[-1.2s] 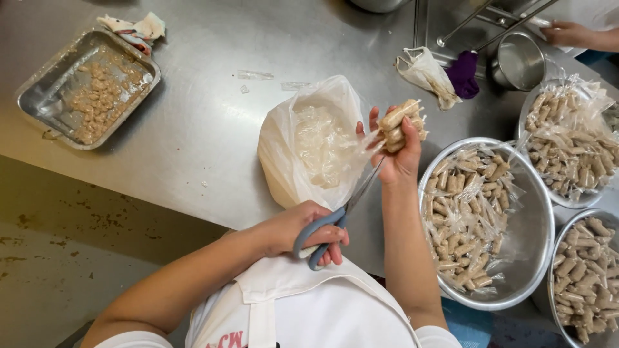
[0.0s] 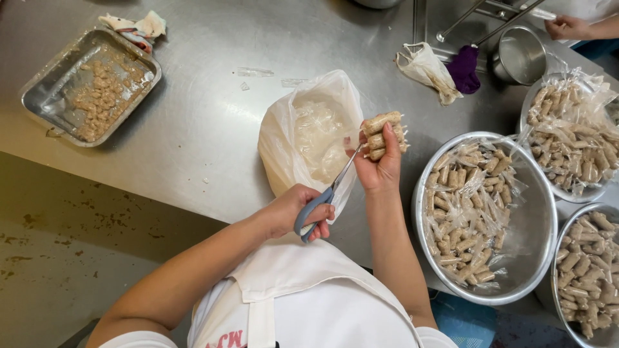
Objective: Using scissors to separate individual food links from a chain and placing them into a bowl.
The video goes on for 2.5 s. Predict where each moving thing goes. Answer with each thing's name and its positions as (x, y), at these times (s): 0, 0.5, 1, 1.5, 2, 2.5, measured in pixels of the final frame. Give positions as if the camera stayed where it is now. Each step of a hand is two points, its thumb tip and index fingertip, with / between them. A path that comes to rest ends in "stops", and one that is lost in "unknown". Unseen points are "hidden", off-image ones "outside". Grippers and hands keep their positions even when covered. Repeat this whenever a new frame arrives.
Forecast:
blue-handled scissors: (327, 195) (323, 198) (316, 194) (314, 199) (317, 200) (320, 195)
bunch of wrapped sausage links: (383, 135) (383, 142) (367, 150) (362, 150) (363, 153) (373, 150)
left hand: (336, 213)/(331, 222) (328, 218)/(324, 224) (322, 211)/(320, 219) (322, 219)/(318, 225) (324, 215)/(321, 224) (326, 209)/(325, 220)
right hand: (387, 125)/(379, 120) (382, 133)/(380, 130) (359, 140)/(366, 136) (352, 140)/(360, 141) (357, 142)/(363, 144) (368, 140)/(376, 139)

